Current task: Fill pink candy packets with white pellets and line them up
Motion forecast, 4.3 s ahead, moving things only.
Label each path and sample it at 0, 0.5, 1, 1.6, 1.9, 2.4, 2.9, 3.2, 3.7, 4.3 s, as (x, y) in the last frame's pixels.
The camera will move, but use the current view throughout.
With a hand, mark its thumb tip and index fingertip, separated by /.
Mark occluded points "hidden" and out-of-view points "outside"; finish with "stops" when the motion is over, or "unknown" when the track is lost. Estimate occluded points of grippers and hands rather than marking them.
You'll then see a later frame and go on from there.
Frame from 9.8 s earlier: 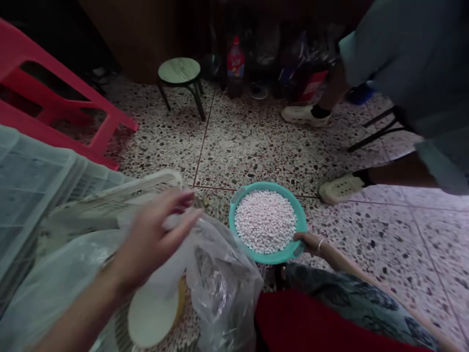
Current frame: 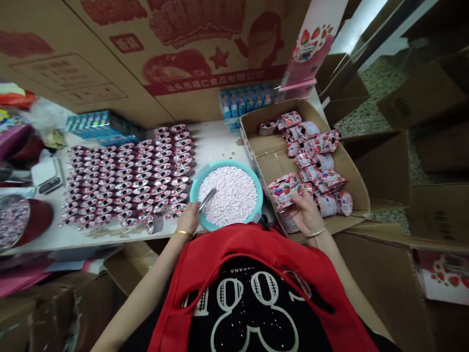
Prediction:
narrow metal scoop: (207, 199) (192, 200) (211, 197) (222, 196) (223, 192) (221, 194) (217, 194) (223, 194) (216, 192) (224, 172)
pink candy packet: (286, 191) (250, 191) (250, 192) (240, 196) (242, 195) (246, 192) (239, 193) (237, 195) (239, 195) (225, 179)
left hand: (200, 209)/(202, 204) (190, 207)/(191, 204) (214, 199)/(217, 196) (215, 199)/(215, 198) (211, 196)/(214, 197) (222, 197)/(225, 195) (212, 199)/(214, 196) (213, 196)/(215, 200) (207, 197)/(209, 198) (217, 181)/(221, 171)
right hand: (293, 193)/(294, 185) (248, 201)/(255, 187) (247, 198)/(252, 187) (245, 201)/(238, 189) (245, 201)/(239, 189) (247, 197)/(248, 186) (245, 198)/(240, 186) (242, 200)/(235, 188) (242, 199)/(236, 188) (220, 182)/(219, 169)

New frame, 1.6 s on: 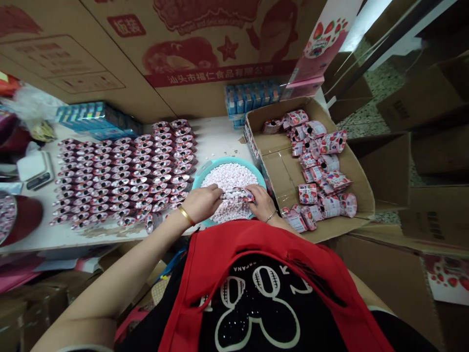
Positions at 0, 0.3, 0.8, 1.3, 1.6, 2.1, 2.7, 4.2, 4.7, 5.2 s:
narrow metal scoop: (229, 196) (232, 192) (225, 193) (224, 194) (232, 194) (224, 192) (231, 171) (218, 195) (226, 190) (228, 188)
pink candy packet: (246, 196) (248, 195) (255, 192) (246, 192) (243, 195) (245, 195) (233, 183) (201, 128) stops
pink candy packet: hidden hidden hidden hidden hidden hidden hidden (260, 194) (244, 191) (240, 191)
left hand: (221, 199)/(221, 198) (218, 196)/(220, 197) (225, 196)/(228, 194) (218, 199)/(219, 195) (219, 195)/(221, 200) (214, 197)/(215, 197) (222, 179)/(227, 169) (223, 197)/(224, 193) (216, 196)/(219, 192) (219, 194)/(220, 196)
right hand: (250, 200)/(243, 188) (251, 200)/(245, 188) (253, 196)/(254, 185) (251, 197)/(246, 185) (247, 199)/(240, 187) (247, 198)/(241, 187) (226, 181)/(225, 167) (256, 199)/(261, 190) (247, 197)/(244, 187) (244, 197)/(240, 185)

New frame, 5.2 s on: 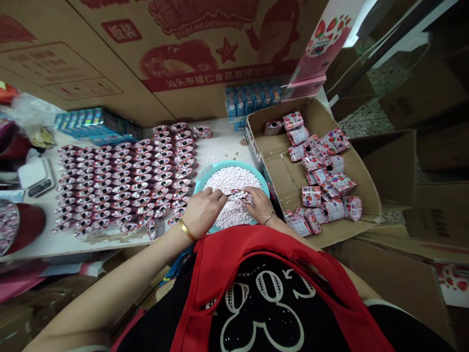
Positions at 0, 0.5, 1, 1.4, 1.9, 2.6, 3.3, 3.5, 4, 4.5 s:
narrow metal scoop: (232, 197) (230, 199) (225, 196) (227, 197) (235, 196) (221, 198) (241, 186) (243, 176) (202, 132) hidden
pink candy packet: (243, 197) (243, 198) (254, 195) (253, 195) (246, 197) (252, 193) (242, 190) (242, 170) (204, 129) (204, 130)
pink candy packet: (336, 141) (336, 141) (336, 141) (336, 141) (336, 141) (336, 141) (336, 141) (336, 141) (335, 136) (294, 167)
left hand: (222, 201)/(223, 203) (219, 203)/(220, 205) (223, 199)/(227, 195) (218, 202)/(219, 196) (220, 197)/(222, 200) (215, 202)/(216, 198) (230, 199)/(233, 176) (231, 182)/(234, 173) (202, 134)/(199, 132) unknown
right hand: (247, 202)/(242, 190) (248, 203)/(243, 191) (255, 202)/(258, 191) (255, 201)/(257, 190) (248, 202)/(243, 190) (253, 199)/(254, 188) (238, 196)/(235, 188) (235, 184)/(234, 170) (330, 131)/(340, 132) (290, 172)/(300, 158)

